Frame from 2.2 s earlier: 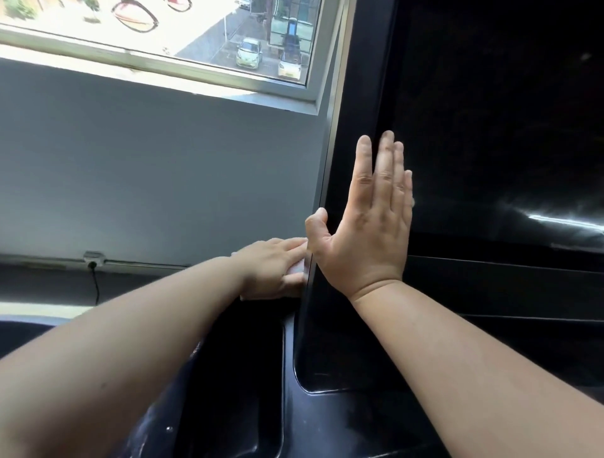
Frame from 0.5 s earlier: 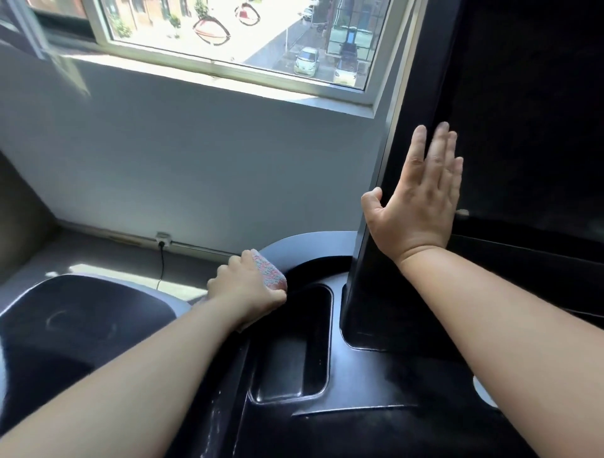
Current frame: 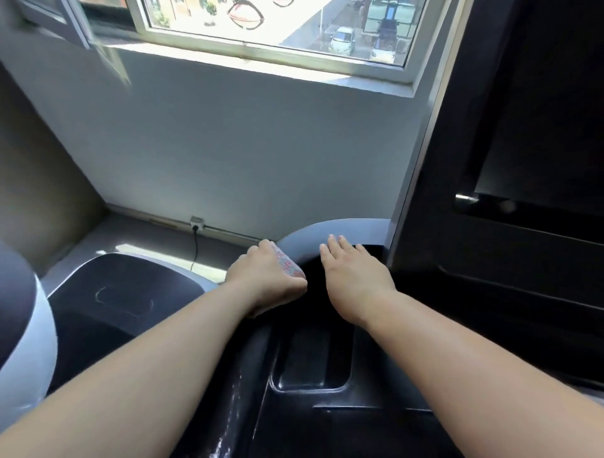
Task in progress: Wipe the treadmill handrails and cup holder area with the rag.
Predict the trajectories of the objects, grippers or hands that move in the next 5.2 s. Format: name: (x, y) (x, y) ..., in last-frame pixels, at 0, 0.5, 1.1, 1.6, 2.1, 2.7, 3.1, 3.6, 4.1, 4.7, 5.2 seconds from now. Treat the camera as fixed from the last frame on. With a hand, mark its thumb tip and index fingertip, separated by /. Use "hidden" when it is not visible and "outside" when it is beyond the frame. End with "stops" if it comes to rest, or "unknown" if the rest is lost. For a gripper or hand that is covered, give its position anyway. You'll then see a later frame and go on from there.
pink and grey patterned rag: (285, 266) (276, 263) (233, 364) (260, 302) (243, 336) (201, 440) (241, 335) outside (214, 417) outside outside
left hand: (301, 281)/(276, 260) (305, 262)/(292, 264) (276, 369)/(210, 329) (293, 306)/(240, 271) (276, 362)/(223, 302) (252, 427)/(214, 439) (274, 325)/(254, 350) outside/(150, 448) (262, 405)/(195, 363) outside/(152, 456) outside
right hand: (340, 261)/(321, 231) (342, 270)/(316, 233) (346, 332)/(324, 296) (344, 338)/(320, 307) (338, 356)/(327, 341) (337, 381)/(338, 397) (331, 375)/(337, 390) (329, 383)/(332, 396) (329, 377)/(330, 394) (332, 386)/(329, 386) (279, 449)/(237, 382)

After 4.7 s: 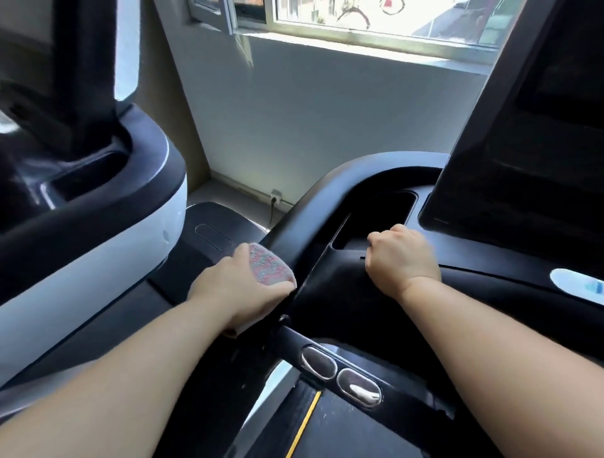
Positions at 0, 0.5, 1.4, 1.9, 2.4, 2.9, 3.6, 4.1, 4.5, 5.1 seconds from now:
pink and grey patterned rag: (264, 275) (250, 276) (251, 287) (248, 302) (252, 299) (220, 328) (262, 255) (281, 236) (254, 274) outside
left hand: (295, 281)/(249, 248) (281, 266)/(256, 283) (278, 295)/(290, 253) (290, 339)/(299, 299) (273, 322)/(291, 289) (250, 331)/(235, 289) (281, 225)/(279, 251) (300, 208)/(288, 233) (266, 232)/(266, 240) outside
right hand: (378, 242)/(375, 249) (330, 270)/(310, 221) (379, 313)/(364, 262) (372, 334)/(366, 280) (361, 340)/(355, 309) (360, 321)/(354, 276) (360, 299)/(371, 265) (362, 285)/(369, 239) (355, 270)/(354, 248) outside

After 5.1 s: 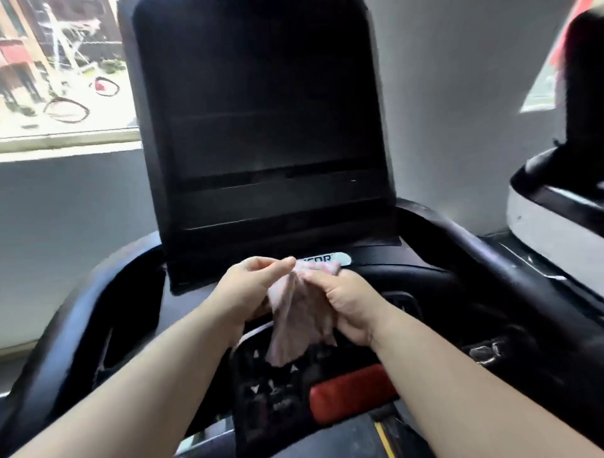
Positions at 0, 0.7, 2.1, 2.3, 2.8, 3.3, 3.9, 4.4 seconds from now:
pink and grey patterned rag: (300, 310) (458, 220) (416, 217) (408, 211) (385, 202) (380, 208) (383, 212) (396, 207)
left hand: (295, 263)/(291, 267) (403, 232)/(407, 224) (402, 169)/(389, 152) (399, 172)/(388, 153) (395, 172)/(386, 154) stops
right hand: (298, 274)/(289, 277) (450, 226)/(445, 230) (411, 215)/(414, 197) (402, 213)/(402, 190) (381, 186)/(367, 183) (364, 197)/(369, 197) (374, 212)/(363, 201) (397, 215)/(384, 193)

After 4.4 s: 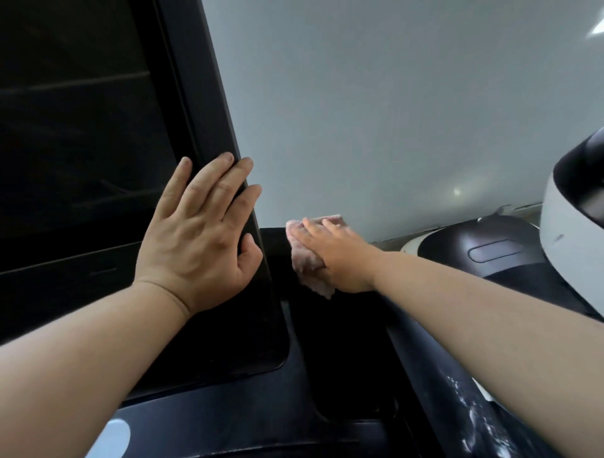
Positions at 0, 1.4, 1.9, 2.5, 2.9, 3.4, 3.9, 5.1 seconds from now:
pink and grey patterned rag: (311, 253) (342, 273) (418, 378) (378, 300) (434, 404) (424, 401) outside outside
left hand: (246, 230)/(245, 182) (279, 287)/(263, 292) (346, 329)/(372, 278) (354, 281)/(384, 256) (355, 287)/(382, 259) (369, 352)/(409, 317) (408, 389)/(467, 375) outside
right hand: (311, 269)/(294, 225) (332, 293)/(345, 236) (404, 407)/(455, 361) (366, 318)/(391, 289) (425, 446)/(469, 404) (416, 435)/(466, 386) outside outside

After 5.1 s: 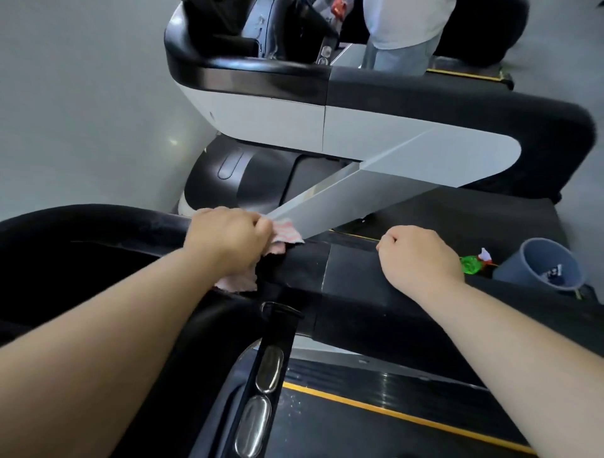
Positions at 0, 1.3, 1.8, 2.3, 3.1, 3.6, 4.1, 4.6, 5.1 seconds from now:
pink and grey patterned rag: (259, 250) (276, 262) (292, 263) (281, 259) (122, 230) (206, 243) (175, 234) (209, 244) (213, 234)
left hand: (260, 218)/(256, 241) (268, 260)/(217, 266) (320, 230)/(307, 248) (304, 227)/(290, 245) (121, 225)/(72, 236) (212, 241)/(163, 247) (186, 233)/(170, 206) (233, 206)/(222, 229) (218, 213)/(221, 223)
right hand: (397, 230)/(385, 245) (354, 208)/(345, 231) (358, 202)/(352, 222) (354, 208)/(354, 229) (263, 204)/(270, 224) (263, 206)/(265, 225) (301, 208)/(297, 221) (348, 222)/(339, 223) (355, 222)/(343, 220)

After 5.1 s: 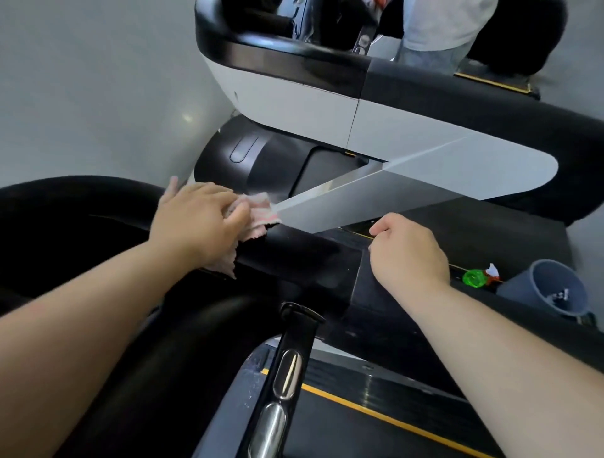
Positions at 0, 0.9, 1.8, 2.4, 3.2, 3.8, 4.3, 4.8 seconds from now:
pink and grey patterned rag: (236, 225) (315, 277) (165, 341) (127, 280) (152, 297) outside outside outside
left hand: (245, 203)/(244, 213) (342, 269)/(281, 250) (13, 368)/(28, 331) (12, 397)/(51, 363) outside unknown
right hand: (390, 230)/(374, 225) (382, 241)/(359, 239) (160, 328)/(140, 316) (137, 267)/(137, 263) (185, 311)/(153, 298) outside outside outside

